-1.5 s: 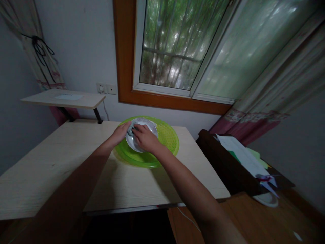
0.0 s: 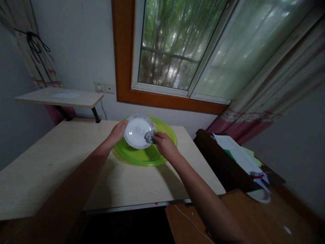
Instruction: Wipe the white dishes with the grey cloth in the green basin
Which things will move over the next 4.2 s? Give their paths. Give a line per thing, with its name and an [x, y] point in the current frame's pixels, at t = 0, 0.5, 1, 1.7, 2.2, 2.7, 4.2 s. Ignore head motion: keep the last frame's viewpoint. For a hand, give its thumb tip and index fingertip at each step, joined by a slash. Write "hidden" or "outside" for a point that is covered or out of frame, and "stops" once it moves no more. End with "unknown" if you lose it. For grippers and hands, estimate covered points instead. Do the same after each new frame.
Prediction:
white floral-rimmed plate: [140, 131] [140, 131] [140, 133] [142, 132] [144, 142] [143, 145] [138, 135]
grey cloth: [149, 137] [146, 143] [155, 124] hidden hidden hidden [125, 140]
left hand: [128, 120]/[131, 121] [128, 120]/[131, 123] [130, 120]/[133, 124] [130, 121]/[134, 124] [137, 129]/[138, 129] [139, 131]/[140, 134] [130, 122]/[131, 125]
right hand: [155, 141]/[150, 138] [150, 144]/[147, 145] [158, 126]/[156, 125] [153, 133]/[151, 134] [153, 130]/[154, 135] [147, 132]/[149, 133] [128, 144]/[123, 142]

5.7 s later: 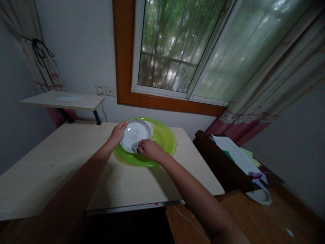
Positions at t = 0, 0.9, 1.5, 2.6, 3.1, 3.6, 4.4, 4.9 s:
white floral-rimmed plate: [136, 136] [136, 141] [136, 139] [136, 139] [135, 140] stops
grey cloth: [136, 147] [141, 129] [127, 148] [144, 135] [138, 129] [138, 126] [142, 126] [137, 125]
right hand: [138, 148]/[139, 151] [141, 139]/[141, 134] [129, 151]/[130, 154] [145, 139]/[146, 139] [139, 134]/[138, 126] [141, 130]/[138, 123] [144, 130]/[141, 123] [139, 126]/[137, 124]

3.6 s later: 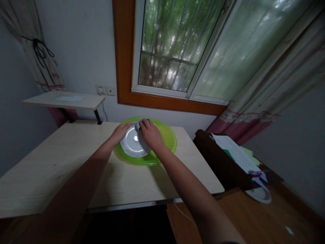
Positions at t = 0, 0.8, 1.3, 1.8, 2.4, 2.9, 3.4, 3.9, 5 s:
grey cloth: [139, 125] [143, 125] [138, 124] [146, 126] [153, 135] [155, 144] [154, 144] [152, 146] [149, 130]
right hand: [142, 129]/[139, 122] [145, 129]/[142, 122] [140, 125]/[138, 123] [146, 127]/[145, 125] [153, 136]/[152, 134] [150, 135]/[152, 138] [152, 132]/[151, 137] [151, 135]/[152, 140] [151, 128]/[153, 128]

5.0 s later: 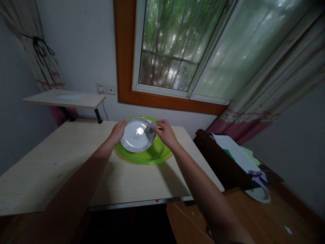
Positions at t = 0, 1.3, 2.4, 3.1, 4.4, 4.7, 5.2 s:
white floral-rimmed plate: [138, 135] [137, 136] [137, 137] [139, 139] [146, 134] stops
grey cloth: [150, 129] [152, 137] [148, 127] [150, 129] [158, 126] stops
left hand: [128, 119]/[130, 122] [130, 120]/[132, 125] [134, 123]/[135, 125] [135, 128]/[135, 126] [136, 131]/[136, 126] stops
right hand: [152, 127]/[153, 127] [153, 136]/[154, 136] [148, 129]/[148, 127] [150, 132]/[149, 127] [159, 128]/[159, 122] stops

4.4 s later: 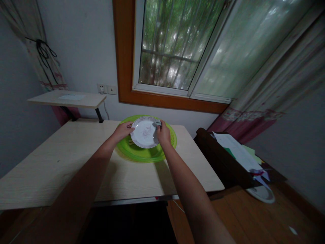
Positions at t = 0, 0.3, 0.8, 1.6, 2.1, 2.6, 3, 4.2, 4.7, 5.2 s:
white floral-rimmed plate: [145, 132] [145, 132] [145, 132] [145, 133] [145, 133] [145, 132] [144, 132] hidden [140, 129] [139, 129]
grey cloth: [157, 125] [156, 125] [157, 125] [156, 125] [156, 125] [156, 125] [155, 125] [146, 128] [129, 124] [147, 128]
left hand: [135, 129]/[136, 124] [135, 129]/[136, 125] [134, 129]/[136, 125] [134, 128]/[136, 125] [134, 128]/[136, 125] [134, 125]/[135, 125] [134, 120]/[135, 126] unknown
right hand: [159, 126]/[158, 121] [159, 126]/[158, 121] [158, 126]/[158, 121] [158, 126]/[158, 121] [157, 126]/[158, 121] [157, 126]/[157, 121] [155, 125]/[154, 122] [149, 119]/[153, 115] [132, 125]/[130, 126] [151, 130]/[147, 130]

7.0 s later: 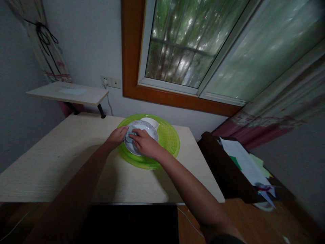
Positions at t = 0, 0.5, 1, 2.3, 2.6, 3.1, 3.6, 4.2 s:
grey cloth: [131, 137] [150, 129] [134, 142] [143, 124] [149, 126] [138, 124] [132, 135] [149, 142]
right hand: [134, 142]/[128, 136] [150, 136]/[151, 136] [136, 145]/[133, 145] [141, 136]/[140, 125] [145, 134]/[147, 127] [138, 137]/[133, 128] [131, 146]/[126, 141] [148, 145]/[150, 146]

